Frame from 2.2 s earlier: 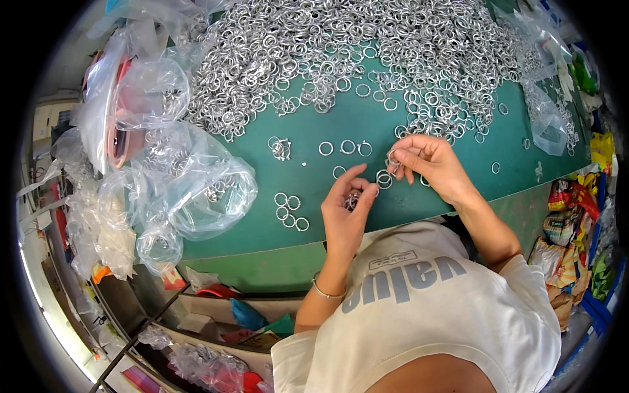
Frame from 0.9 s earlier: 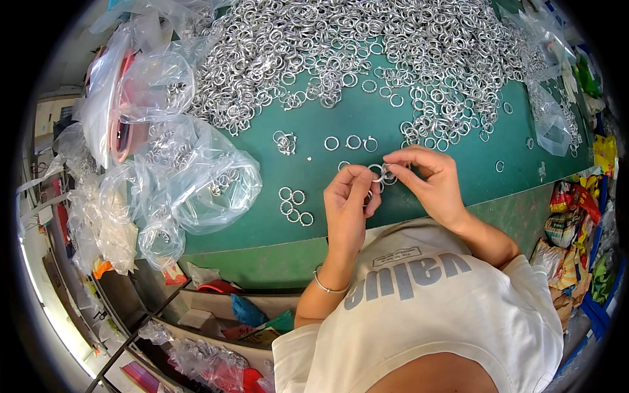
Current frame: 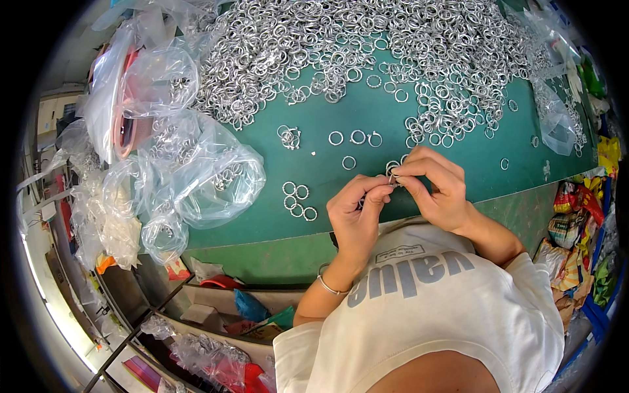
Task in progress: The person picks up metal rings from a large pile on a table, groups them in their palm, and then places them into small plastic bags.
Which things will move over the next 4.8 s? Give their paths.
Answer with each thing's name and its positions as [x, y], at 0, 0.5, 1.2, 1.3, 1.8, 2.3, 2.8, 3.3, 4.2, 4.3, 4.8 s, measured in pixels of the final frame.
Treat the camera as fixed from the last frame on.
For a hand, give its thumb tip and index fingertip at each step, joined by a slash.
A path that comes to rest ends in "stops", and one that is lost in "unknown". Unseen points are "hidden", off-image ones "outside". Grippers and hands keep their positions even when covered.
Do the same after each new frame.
handful of metal rings: [361, 203] [358, 205] [366, 200] [367, 199] [383, 194] [384, 185] [405, 187] [413, 191] [366, 204] [366, 200] [356, 216]
metal ring: [394, 180] [393, 181] [404, 158] [403, 159] [413, 160] [443, 157] hidden hidden hidden hidden hidden
metal ring with a burr: [375, 140] [375, 140] [375, 140] [375, 140] [375, 140] [375, 140] [375, 140] [375, 140] [372, 139] [374, 159] hidden
thin metal ring: [349, 162] [349, 162] [349, 162] [349, 162] [349, 162] [349, 162] [349, 162] [349, 162] [349, 162] [349, 162] [371, 142]
left hand: [387, 184]/[389, 180] [381, 182]/[382, 183] [365, 170]/[381, 169] [365, 168]/[381, 167] [384, 159]/[397, 157] [380, 165]/[391, 159] [402, 163]/[415, 160] [414, 162]/[431, 165] [365, 188]/[376, 175] [360, 181]/[374, 171] [348, 189]/[361, 182]
right hand: [401, 174]/[400, 169] [400, 178]/[396, 171] [414, 157]/[396, 151] [411, 161]/[394, 150] [418, 167]/[405, 151] [457, 153]/[452, 149] [551, 133]/[555, 128] [438, 159]/[434, 157] [379, 149]/[382, 141] [381, 173]/[383, 164] [383, 149]/[385, 146]

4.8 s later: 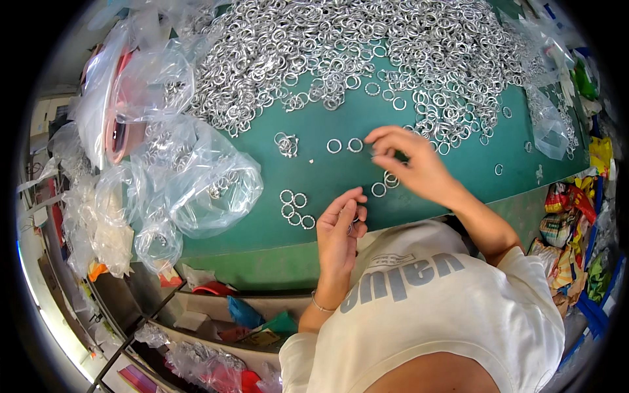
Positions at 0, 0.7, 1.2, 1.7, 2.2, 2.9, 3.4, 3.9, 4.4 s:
handful of metal rings: [354, 224] [369, 188] hidden hidden hidden hidden hidden hidden [401, 185]
metal ring: [498, 169] [498, 169] [498, 169] [498, 169] [498, 169] [498, 169] [495, 169] [507, 160] [519, 151]
tangled metal rings: hidden hidden [438, 102] [471, 113] [485, 113] hidden hidden hidden hidden
metal ring: hidden [432, 179] [432, 179] [432, 179] [432, 179] [432, 179] [429, 179] [409, 168] hidden
left hand: [346, 197]/[359, 190] [373, 162]/[381, 151] [384, 175]/[387, 167] [391, 187]/[385, 175] [384, 179]/[378, 165] [402, 188]/[399, 176] [421, 189]/[416, 173] [398, 179]/[395, 160] [414, 175]/[413, 161]
right hand: [381, 157]/[383, 154] [404, 107]/[415, 106] [432, 111]/[441, 103] [477, 106]/[481, 119] [493, 118]/[491, 126] [553, 135]/[551, 124] [485, 171]/[495, 163] [480, 143]/[492, 140] [525, 137]/[518, 136]

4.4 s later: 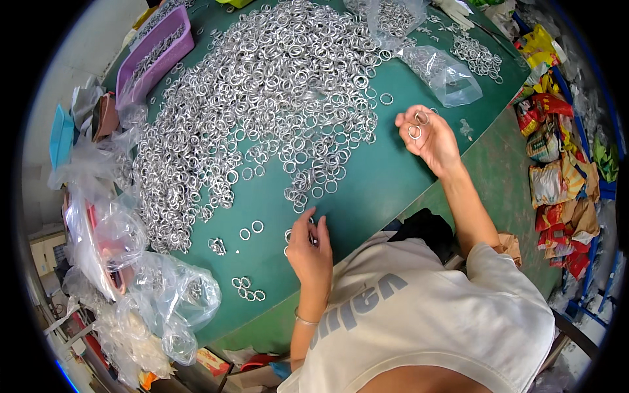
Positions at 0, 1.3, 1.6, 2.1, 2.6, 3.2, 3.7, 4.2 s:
handful of metal rings: [313, 237] [325, 230] [297, 245] [204, 347] hidden hidden hidden hidden
small clear plastic bag: [445, 77] [445, 77] [445, 77] [445, 77] [445, 77] [445, 77] [430, 66] [396, 103]
left hand: [322, 221]/[313, 211] [281, 214]/[318, 186] [255, 239]/[280, 208] [196, 352]/[191, 344] [187, 355]/[180, 355] [352, 200]/[344, 172] [420, 82]/[423, 70] [421, 95]/[426, 85]
right hand: [419, 110]/[408, 116] [382, 175]/[372, 154] [323, 214]/[309, 213] [314, 225]/[306, 227] [385, 146]/[379, 133] [468, 87]/[481, 78] [453, 54]/[445, 46] [413, 74]/[399, 68]

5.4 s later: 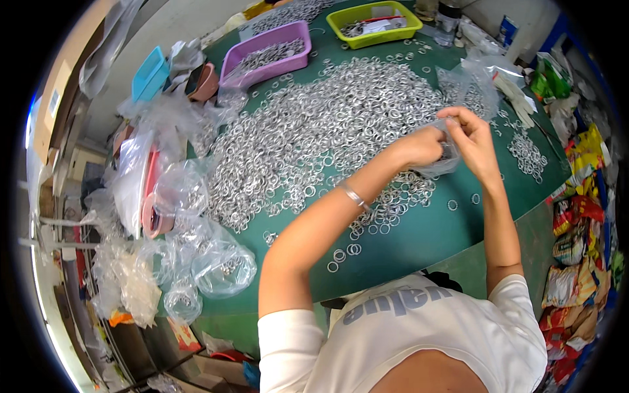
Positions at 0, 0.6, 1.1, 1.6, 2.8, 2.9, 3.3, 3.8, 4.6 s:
small clear plastic bag: [437, 152] [474, 158] stops
large clear plastic bag: hidden hidden outside outside [372, 109] [387, 108] [366, 170] [351, 181] [359, 203]
left hand: [446, 150]/[456, 145] [316, 7]/outside outside outside [400, 191]/[420, 160] [404, 218]/[413, 188] [327, 196]/[332, 182] [377, 221]/[361, 197] [299, 203]/[304, 216]
right hand: [451, 122]/[442, 117] [498, 143]/[493, 141] [504, 149]/[503, 141] [502, 155]/[501, 146] [414, 149]/[374, 130] [396, 148]/[366, 134] [396, 151]/[364, 152] [379, 182]/[368, 185] [423, 147]/[428, 134]

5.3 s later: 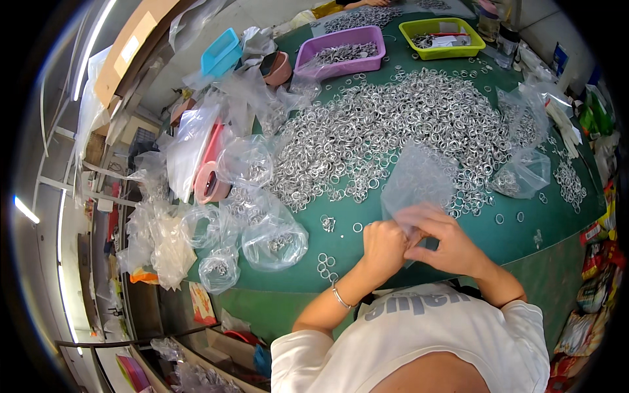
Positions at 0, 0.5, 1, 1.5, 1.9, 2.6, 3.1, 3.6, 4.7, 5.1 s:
small clear plastic bag: [522, 174] [522, 174] [522, 174] [522, 174] [522, 174] [522, 174] [522, 174] [517, 175] [457, 187] [449, 171]
large clear plastic bag: [419, 187] [408, 172] [426, 179] [426, 187] [420, 166] [419, 192] [421, 154] [438, 168] [416, 150] [399, 153]
left hand: [417, 232]/[409, 235] [356, 188]/[369, 199] [401, 199]/[392, 185] [386, 194]/[382, 178] [359, 175]/[363, 176] [365, 170]/[368, 181] [372, 160]/[372, 160] [419, 180]/[416, 179] [406, 163]/[411, 168] [398, 161]/[402, 167]
right hand: [409, 238]/[407, 223] [470, 178]/[461, 177] [459, 190]/[451, 187] [452, 175]/[446, 173] [445, 196]/[449, 180] [442, 190]/[432, 185] [506, 181]/[543, 182] [523, 174]/[520, 167] [465, 175]/[440, 187] [475, 155]/[446, 179]

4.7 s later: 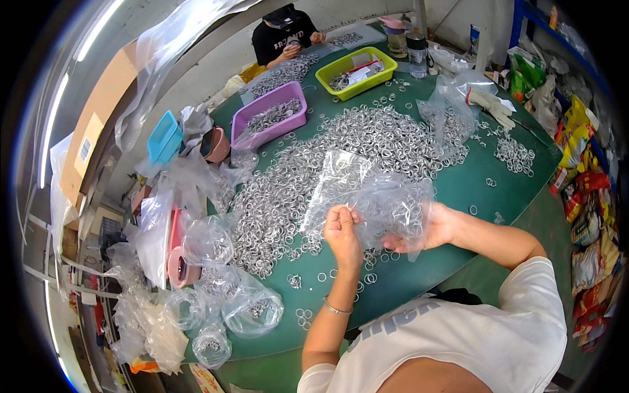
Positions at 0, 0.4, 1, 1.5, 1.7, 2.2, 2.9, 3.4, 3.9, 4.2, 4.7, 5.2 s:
small clear plastic bag: [398, 211] [385, 201] [376, 182] [356, 197] [245, 228] hidden hidden hidden hidden hidden hidden hidden
large clear plastic bag: [344, 196] [331, 204] [327, 208] [292, 236] [292, 236] [292, 236] [319, 229] [328, 219] [402, 195] [490, 201] [537, 145] [499, 145]
left hand: [343, 208]/[350, 210] [336, 208]/[342, 212] [331, 211]/[337, 213] [341, 217]/[341, 203] [254, 233]/[252, 220] [157, 244]/[155, 253] [354, 243]/[321, 227] [304, 222]/[307, 210] [325, 225]/[328, 209] [406, 216]/[413, 214] [475, 92]/[476, 114] [453, 141]/[454, 142]
right hand: [402, 198]/[383, 217] [403, 177]/[386, 208] [394, 176]/[396, 185] [383, 170]/[369, 180] [374, 177]/[364, 179] [395, 197]/[387, 164] [371, 178]/[370, 188] [365, 184]/[371, 170] [420, 163]/[415, 166] [479, 173]/[479, 187] [542, 130]/[540, 132] [517, 117]/[502, 112]

